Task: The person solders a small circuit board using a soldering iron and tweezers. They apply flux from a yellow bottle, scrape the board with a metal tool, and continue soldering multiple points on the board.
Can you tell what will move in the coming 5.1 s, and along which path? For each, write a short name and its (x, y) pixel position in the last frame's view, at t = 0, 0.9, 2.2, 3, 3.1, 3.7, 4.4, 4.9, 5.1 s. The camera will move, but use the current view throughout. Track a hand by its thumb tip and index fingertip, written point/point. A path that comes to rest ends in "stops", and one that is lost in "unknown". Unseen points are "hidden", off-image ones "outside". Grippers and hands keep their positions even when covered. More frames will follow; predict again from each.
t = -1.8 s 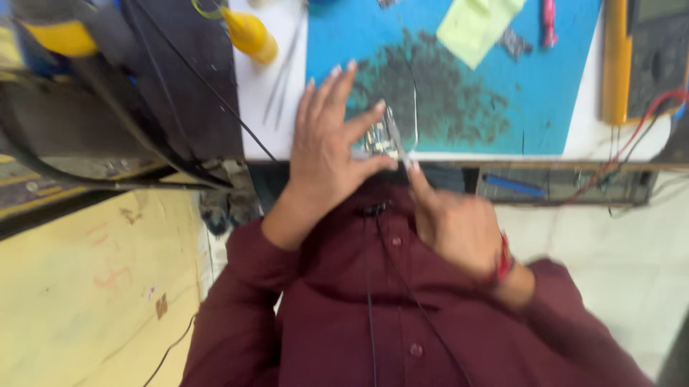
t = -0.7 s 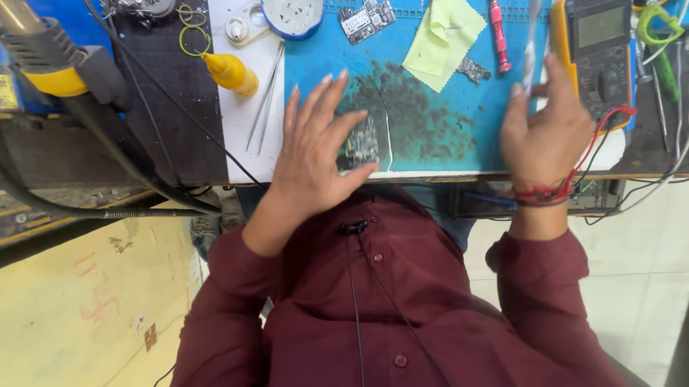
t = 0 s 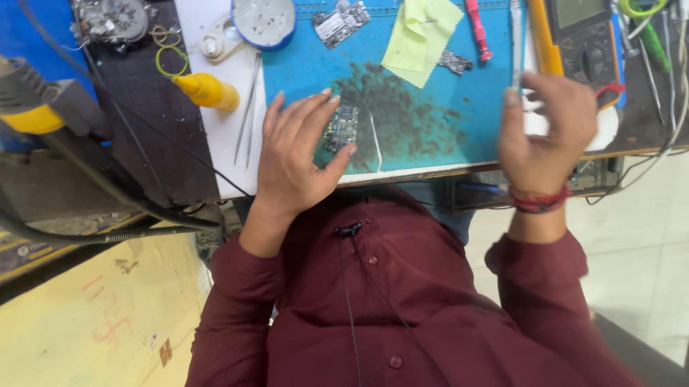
small green circuit board: (341, 128) (341, 128) (350, 115) stops
metal tweezers: (248, 108) hidden (412, 145) (408, 145) (408, 145) (407, 144) (405, 150) (419, 139) (412, 153)
left hand: (348, 148)/(333, 104) (303, 179)/(298, 179) (347, 142)/(332, 99) (347, 143)/(334, 100) (347, 143)/(334, 100) (348, 142)/(334, 99) (352, 151)/(350, 139) (349, 148)/(344, 137) (357, 159)/(357, 144)
right hand: (513, 102)/(518, 85) (381, 199)/(375, 171) (380, 135)/(384, 125) (377, 136)/(380, 126) (377, 137)/(380, 125) (376, 135)/(379, 125) (375, 147)/(384, 136) (396, 138)/(405, 129) (382, 161)/(387, 152)

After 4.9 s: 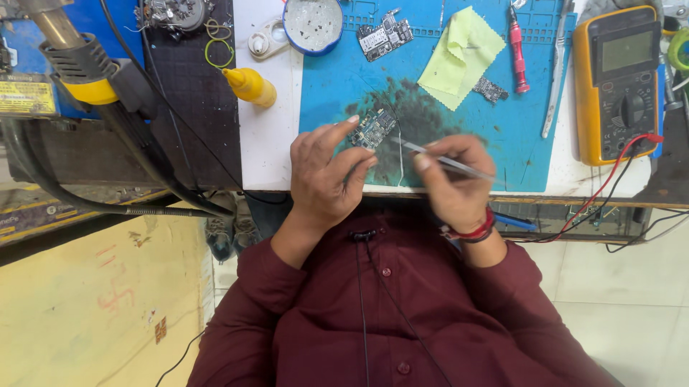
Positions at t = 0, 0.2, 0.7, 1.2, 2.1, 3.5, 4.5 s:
metal tweezers: (445, 161) (435, 174) (424, 163) (427, 170) stops
left hand: (374, 160)/(371, 149) (380, 172)/(382, 158) (375, 156)/(366, 140) (376, 157)/(374, 148) (376, 156)/(374, 149) (372, 152)/(372, 139) (372, 152)/(371, 139)
right hand: (421, 157)/(432, 150) (405, 177)/(411, 170) (407, 158)/(415, 143) (401, 158)/(405, 151) stops

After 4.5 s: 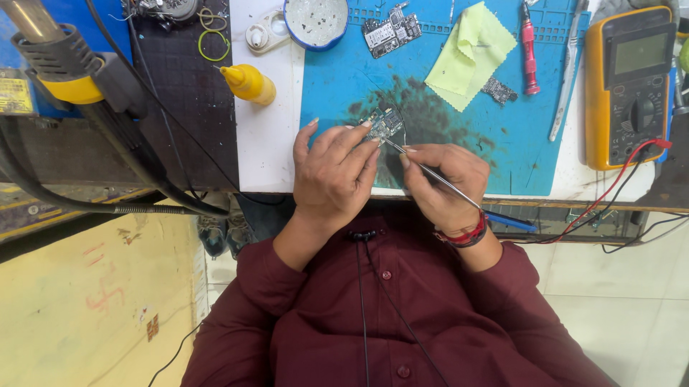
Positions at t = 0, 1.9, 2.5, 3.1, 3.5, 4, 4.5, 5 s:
small green circuit board: (384, 126) (376, 129) (376, 129) (383, 126) (377, 120) (367, 130) stops
metal tweezers: (433, 175) hidden outside outside (343, 79) (284, 207) (252, 299) (244, 315)
yellow flux bottle: (250, 84) outside outside stops
dark-handled soldering iron: hidden hidden hidden hidden hidden hidden outside (185, 6)
left hand: (374, 152)/(374, 139) outside (342, 197)/(332, 186) (391, 152)/(371, 106) (371, 141)/(356, 100) (312, 180)/(301, 161) (316, 256)/(288, 233) (278, 305)/(248, 280)
right hand: (407, 158)/(411, 153) outside outside outside (388, 72)/(390, 25) (278, 43)/outside outside (182, 44)/(209, 23)

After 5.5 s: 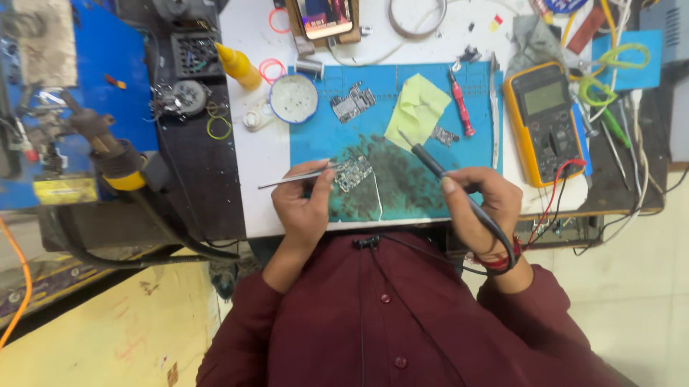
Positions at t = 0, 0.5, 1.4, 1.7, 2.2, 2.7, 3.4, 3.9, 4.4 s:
metal tweezers: (301, 177) (300, 181) (311, 181) (319, 182) stops
dark-handled soldering iron: (450, 185) (419, 190) (413, 169) (427, 201) (423, 207) stops
left hand: (330, 172)/(324, 163) (329, 173)/(322, 170) (343, 174)/(337, 171) stops
right hand: (447, 179)/(451, 174) (396, 175)/(401, 158) (399, 169)/(406, 140) (404, 186)/(408, 179) (393, 191)/(399, 188) stops

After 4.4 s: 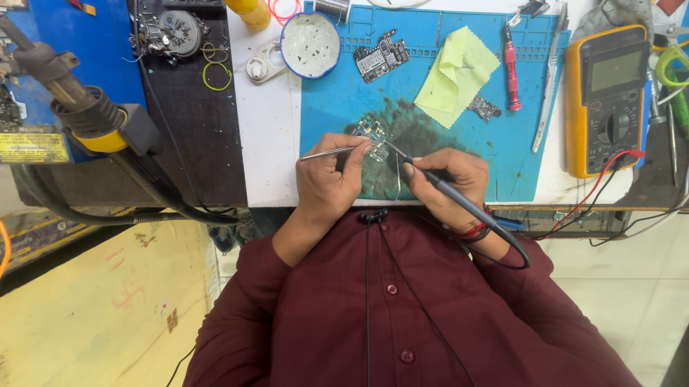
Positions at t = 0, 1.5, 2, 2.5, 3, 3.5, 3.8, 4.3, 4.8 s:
small green circuit board: (372, 139) (368, 125) stops
metal tweezers: (331, 153) (311, 146) (324, 147) stops
dark-handled soldering iron: (444, 187) (423, 175) (441, 192) (441, 191) stops
left hand: (366, 144)/(358, 142) (343, 139)/(334, 133) (359, 138)/(351, 137) stops
right hand: (411, 167)/(417, 163) (395, 153)/(409, 123) (405, 165)/(412, 160) stops

